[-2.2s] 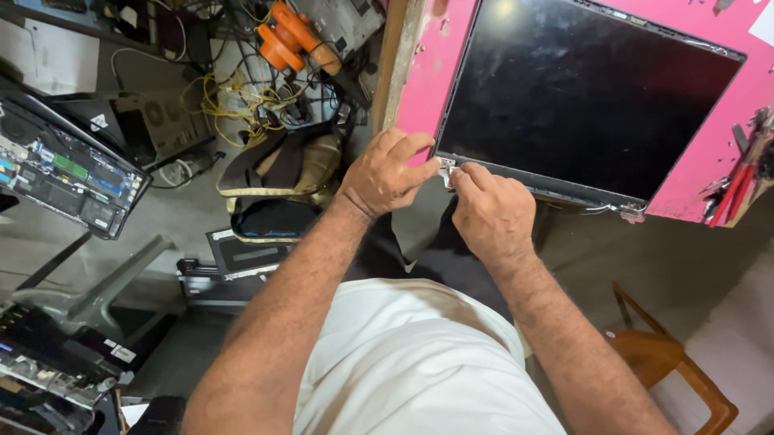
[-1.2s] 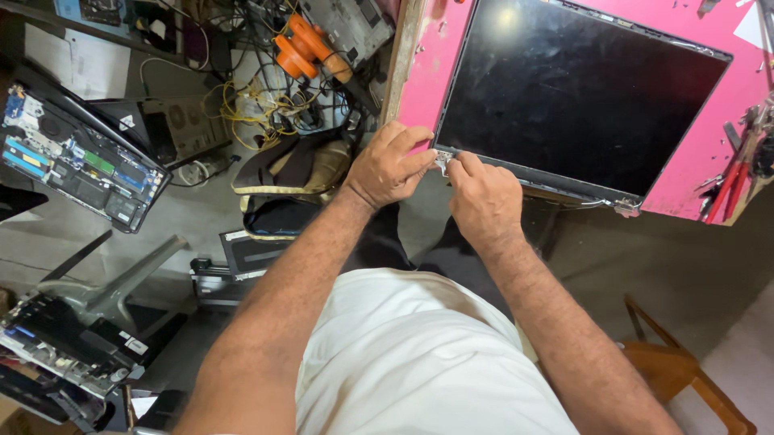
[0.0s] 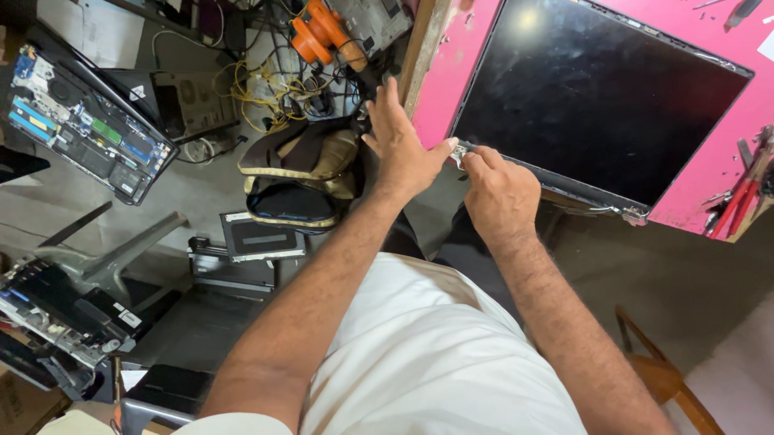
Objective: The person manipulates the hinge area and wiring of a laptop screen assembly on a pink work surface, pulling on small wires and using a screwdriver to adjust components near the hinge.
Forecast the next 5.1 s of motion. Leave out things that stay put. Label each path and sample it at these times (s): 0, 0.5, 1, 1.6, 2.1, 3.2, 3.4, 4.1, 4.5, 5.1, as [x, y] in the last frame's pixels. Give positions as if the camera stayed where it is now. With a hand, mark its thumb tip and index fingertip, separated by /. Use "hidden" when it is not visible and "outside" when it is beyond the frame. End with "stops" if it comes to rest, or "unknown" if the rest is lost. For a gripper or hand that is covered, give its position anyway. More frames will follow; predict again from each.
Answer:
left hand: [454, 141]/[388, 81] [449, 145]/[390, 78] [446, 151]/[396, 76] [443, 152]/[401, 77] [443, 154]/[400, 79] [446, 155]/[399, 80] [445, 154]/[400, 79] [440, 149]/[400, 77] [441, 148]/[401, 76] [452, 151]/[396, 77]
right hand: [476, 171]/[467, 160] [469, 161]/[469, 155] [472, 161]/[468, 153] [475, 166]/[469, 156] [475, 167]/[470, 156] [477, 166]/[471, 155] [477, 163]/[471, 155] [471, 160]/[472, 152] [467, 159]/[471, 153] [465, 156]/[467, 152]

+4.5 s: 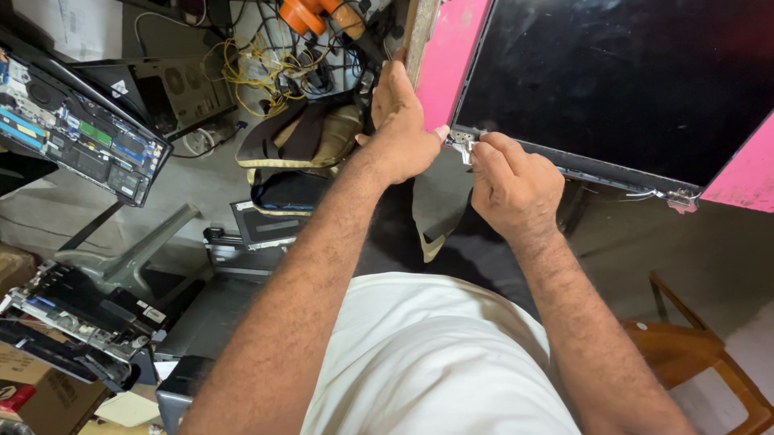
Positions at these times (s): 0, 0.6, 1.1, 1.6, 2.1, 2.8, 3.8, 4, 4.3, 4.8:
small silver metal laptop hinge: [462, 144] [463, 144] [459, 140] [453, 135] [451, 130] [459, 128] [461, 129] [460, 127] stops
left hand: [444, 133]/[394, 51] [457, 136]/[388, 52] [451, 135]/[387, 56] [445, 133]/[383, 54] [450, 133]/[385, 51] [447, 133]/[386, 56] [445, 133]/[382, 53] [445, 134]/[382, 51] stops
right hand: [473, 151]/[477, 145] [471, 149]/[472, 145] [472, 149]/[471, 145] [448, 156]/[459, 142] [461, 128]/[457, 130] [465, 139]/[480, 117] [455, 149]/[458, 146] [453, 145]/[456, 143] [450, 143]/[452, 142] [457, 146]/[463, 138]

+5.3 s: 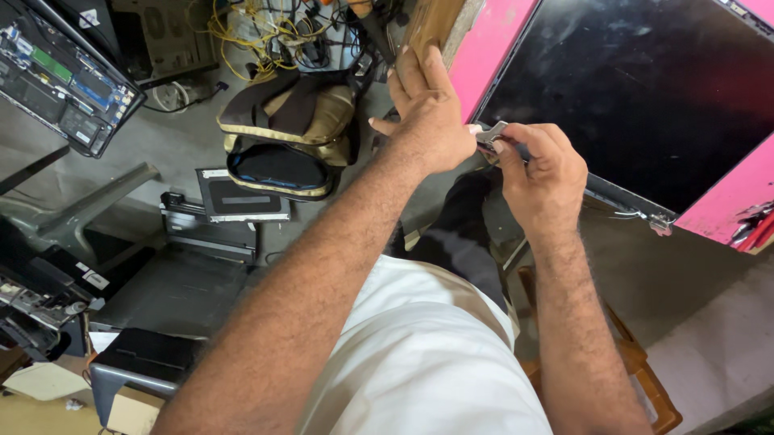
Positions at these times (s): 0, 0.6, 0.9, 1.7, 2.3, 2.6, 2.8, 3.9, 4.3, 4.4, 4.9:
left hand: [470, 138]/[420, 42] [456, 136]/[420, 41] [459, 140]/[423, 39] [465, 140]/[421, 38] [468, 139]/[422, 36] [464, 136]/[420, 34] [461, 135]/[418, 35] [469, 134]/[419, 32] [460, 134]/[419, 35] [461, 133]/[421, 36] [453, 130]/[424, 34]
right hand: [499, 141]/[508, 127] [498, 139]/[505, 133] [500, 139]/[506, 135] [480, 144]/[494, 127] [486, 135]/[491, 122] [482, 135]/[487, 120] [478, 140]/[489, 122] [479, 142]/[479, 130] [492, 145]/[490, 141] [492, 145]/[492, 141] [497, 136]/[498, 135]

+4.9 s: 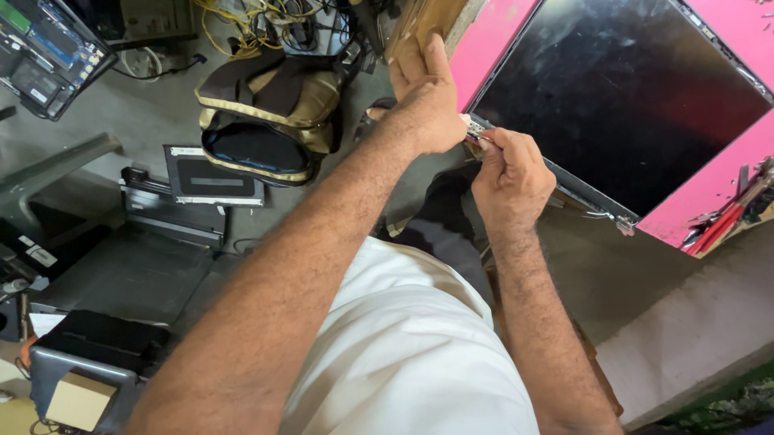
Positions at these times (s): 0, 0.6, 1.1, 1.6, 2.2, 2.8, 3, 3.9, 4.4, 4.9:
small silver metal laptop hinge: [476, 130] [473, 128] [471, 127] [471, 128] [469, 128] [519, 217] [530, 275] [555, 314] [552, 309] [555, 315]
left hand: [445, 127]/[426, 28] [444, 130]/[424, 24] [441, 130]/[421, 25] [448, 129]/[422, 26] [443, 118]/[419, 27] [485, 194]/[473, 156] [507, 261]/[496, 252] [540, 306]/[546, 309] [543, 308]/[549, 304] [544, 313]/[560, 308]
right hand: [490, 136]/[492, 135] [489, 134]/[490, 131] [486, 132]/[486, 128] [488, 134]/[484, 129] [485, 139]/[484, 133] [534, 235]/[524, 236] [545, 297]/[535, 302] [535, 322]/[524, 333] [544, 321]/[526, 338] [540, 321]/[526, 316]

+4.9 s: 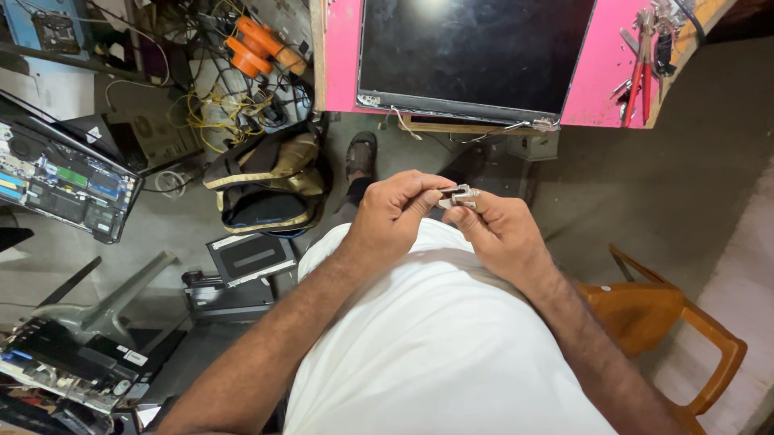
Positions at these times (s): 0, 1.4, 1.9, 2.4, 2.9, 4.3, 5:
small silver metal laptop hinge: [457, 197] [435, 200] [432, 198] [401, 155] [377, 110] [367, 111] [365, 115]
left hand: [435, 194]/[449, 185] [422, 176]/[415, 190] [422, 177]/[417, 187] [397, 136]/[389, 149] [355, 103]/[345, 97] [352, 121]/[355, 110] [351, 122]/[354, 111]
right hand: [453, 211]/[449, 216] [427, 227]/[421, 224] [426, 220]/[421, 222] [408, 158]/[409, 148] [387, 115]/[383, 110] [378, 113]/[372, 107] [376, 119]/[370, 113]

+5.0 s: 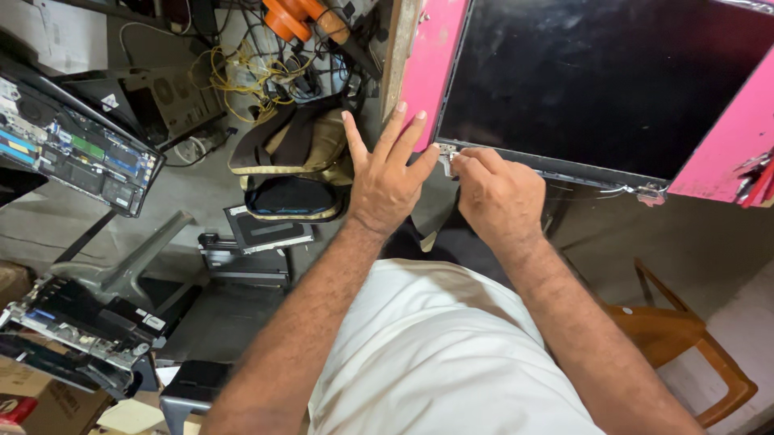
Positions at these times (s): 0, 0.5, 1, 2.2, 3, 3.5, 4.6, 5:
right hand: [461, 167]/[457, 163] [456, 165]/[457, 163] [461, 166]/[456, 165] [452, 167]/[453, 157] [469, 166]/[454, 154] [468, 168]/[456, 152] [460, 161]/[467, 145] [459, 161]/[468, 144]

